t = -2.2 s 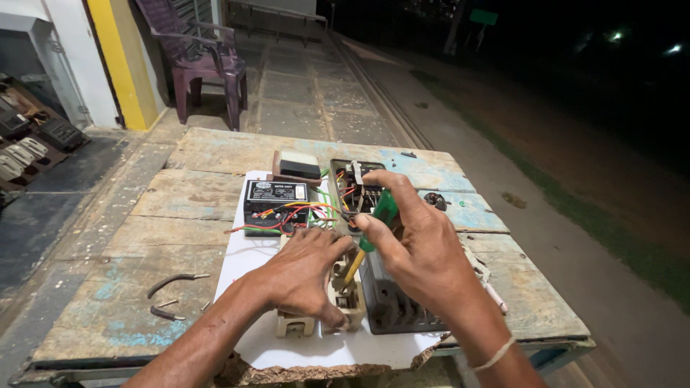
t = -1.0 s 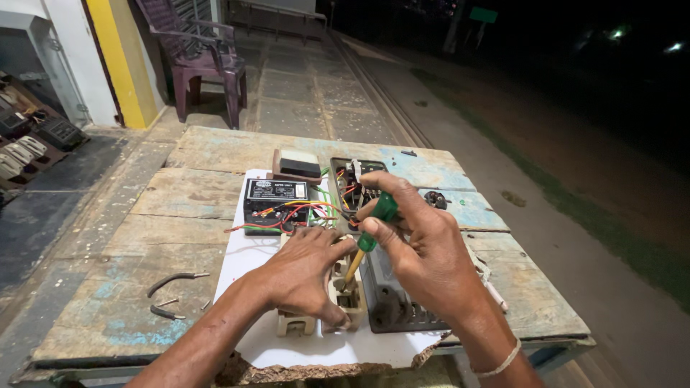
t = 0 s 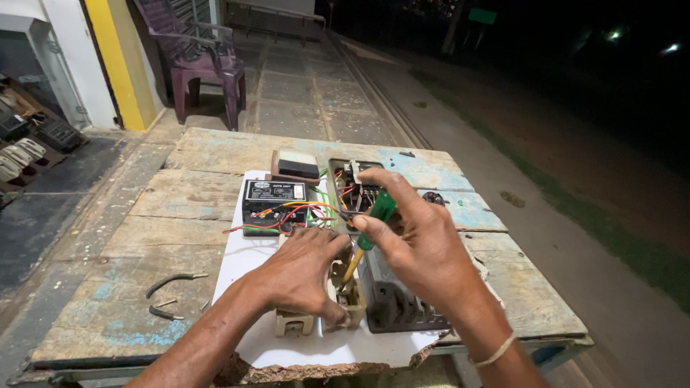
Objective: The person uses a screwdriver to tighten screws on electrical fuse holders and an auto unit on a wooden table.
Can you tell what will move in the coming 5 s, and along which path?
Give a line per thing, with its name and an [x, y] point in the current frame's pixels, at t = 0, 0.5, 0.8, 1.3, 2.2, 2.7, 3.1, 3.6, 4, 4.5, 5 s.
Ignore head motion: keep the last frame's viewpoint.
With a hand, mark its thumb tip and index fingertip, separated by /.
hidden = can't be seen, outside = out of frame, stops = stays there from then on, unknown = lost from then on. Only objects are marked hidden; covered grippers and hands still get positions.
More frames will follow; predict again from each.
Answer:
green-handled screwdriver with yellow shaft: [367, 240] [370, 238] [369, 236] [362, 239] [365, 242] [365, 246] [383, 233] [374, 237] [352, 235] [361, 236] [361, 235]
left hand: [336, 322]/[344, 246] [331, 325]/[343, 247] [334, 324]/[343, 244] [334, 327]/[341, 247] [342, 327]/[351, 234] [337, 335]/[352, 233] [335, 330]/[349, 237] [336, 325]/[348, 235] [330, 320]/[338, 243] [337, 322]/[345, 241] [335, 319]/[345, 241]
right hand: [361, 224]/[364, 185] [368, 216]/[368, 180] [367, 211]/[372, 181] [358, 216]/[360, 176] [366, 230]/[367, 178] [360, 229]/[370, 191] [388, 207]/[399, 167] [377, 210]/[382, 174] [346, 210]/[349, 177] [357, 217]/[359, 176] [357, 209]/[358, 173]

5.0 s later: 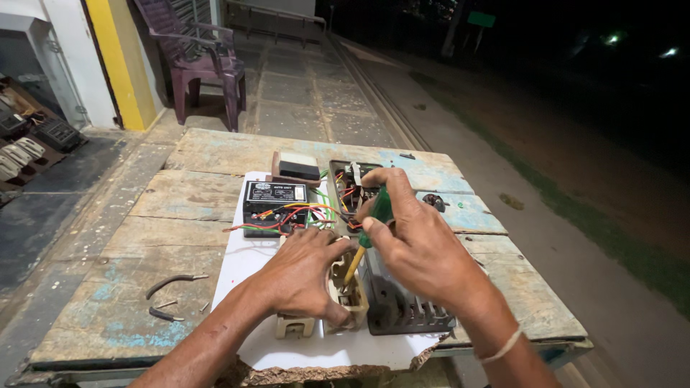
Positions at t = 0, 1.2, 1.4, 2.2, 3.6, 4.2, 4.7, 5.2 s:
green-handled screwdriver with yellow shaft: [365, 239] [360, 245] [357, 248] [368, 240] [358, 203] [353, 203] [349, 197] [353, 205]
left hand: [338, 323]/[348, 244] [336, 325]/[347, 247] [331, 328]/[341, 249] [337, 336]/[351, 260] [352, 246]/[341, 247] [344, 248]/[342, 248] [339, 240]/[344, 236] [340, 251]/[342, 255]
right hand: [361, 213]/[363, 177] [346, 228]/[355, 190] [347, 235]/[350, 193] [381, 204]/[370, 202] [387, 145]/[358, 162] [385, 150]/[360, 160] [366, 152]/[357, 159] [368, 180]/[366, 169]

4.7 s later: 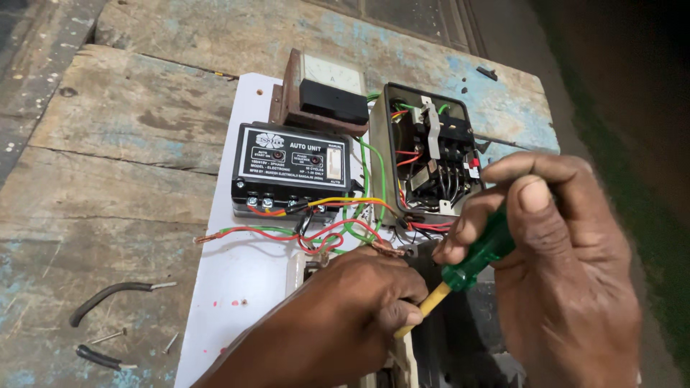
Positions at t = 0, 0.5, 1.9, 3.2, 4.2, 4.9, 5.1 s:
green-handled screwdriver with yellow shaft: [459, 276] [474, 314] outside outside outside outside outside
left hand: [405, 317]/[415, 308] [403, 337]/[406, 342] outside outside outside outside outside
right hand: [537, 188]/[494, 180] [530, 276]/[516, 224] outside outside outside outside outside

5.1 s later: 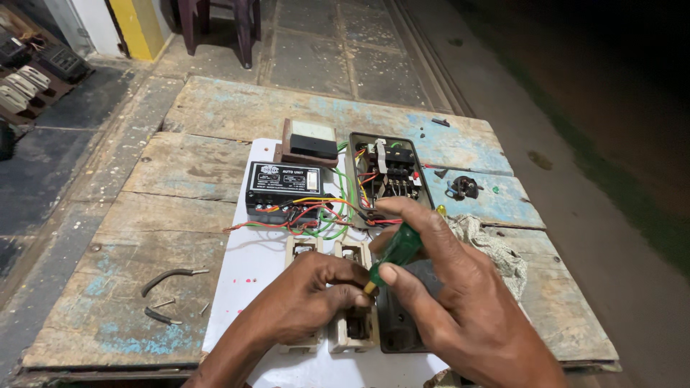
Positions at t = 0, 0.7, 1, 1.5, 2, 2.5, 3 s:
green-handled screwdriver with yellow shaft: [382, 272] [383, 271] [383, 270] [385, 274] [383, 274] [387, 275] [394, 282]
left hand: [358, 300]/[371, 298] [360, 303]/[369, 307] [360, 301]/[368, 306] [356, 301]/[366, 301] [356, 301]/[370, 295] [336, 362]/[346, 251] [343, 361]/[352, 243]
right hand: [385, 275]/[381, 208] [379, 264]/[383, 205] [379, 263]/[383, 202] [380, 264]/[389, 202] [387, 274]/[389, 209] [389, 267]/[390, 197] [389, 276]/[395, 214]

